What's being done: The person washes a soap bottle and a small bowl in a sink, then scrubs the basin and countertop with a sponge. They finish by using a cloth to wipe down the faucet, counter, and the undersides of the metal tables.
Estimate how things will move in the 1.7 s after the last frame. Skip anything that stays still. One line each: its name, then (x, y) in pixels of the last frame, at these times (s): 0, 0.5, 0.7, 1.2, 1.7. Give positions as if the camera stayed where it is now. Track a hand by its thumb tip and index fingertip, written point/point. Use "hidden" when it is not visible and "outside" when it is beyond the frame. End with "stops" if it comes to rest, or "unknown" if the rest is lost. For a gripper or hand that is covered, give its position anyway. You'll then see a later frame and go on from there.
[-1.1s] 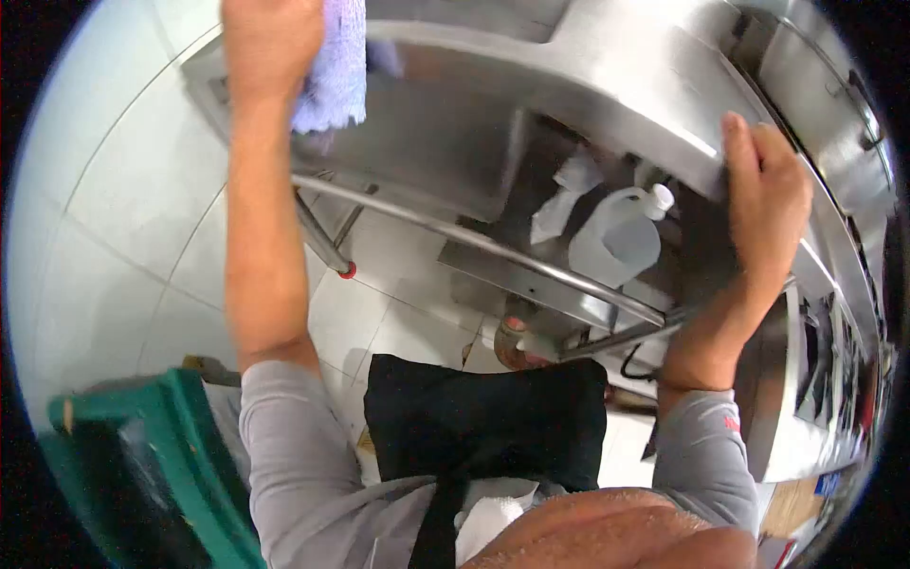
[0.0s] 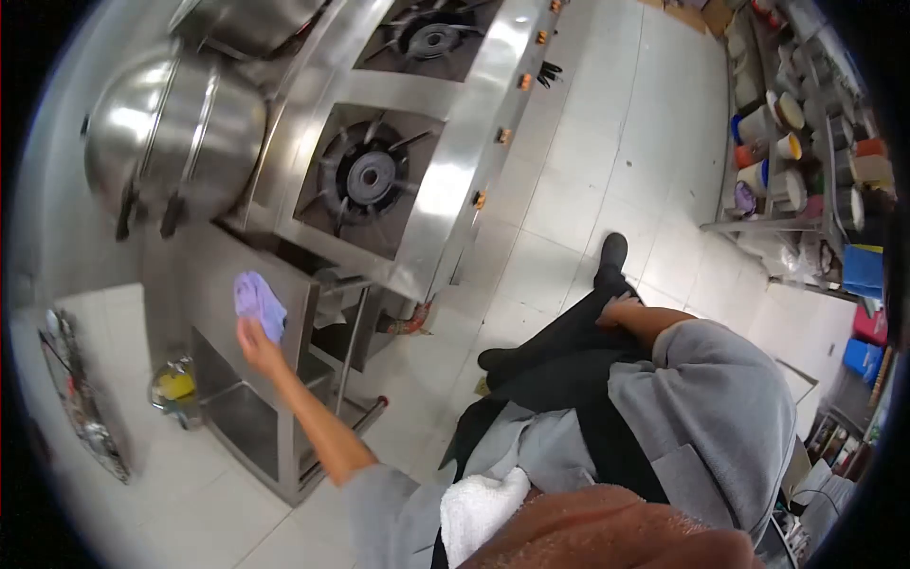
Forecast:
purple cloth: (259, 303) (281, 281) (281, 281) hidden hidden
left hand: (259, 316)/(251, 312) (555, 223)/(549, 225) (554, 156)/(549, 159) (587, 77)/(585, 82) (545, 34)/(538, 38)
right hand: (598, 317)/(613, 298) (656, 251)/(667, 249) (661, 223)/(669, 232) (637, 134)/(637, 142) (630, 114)/(627, 121)

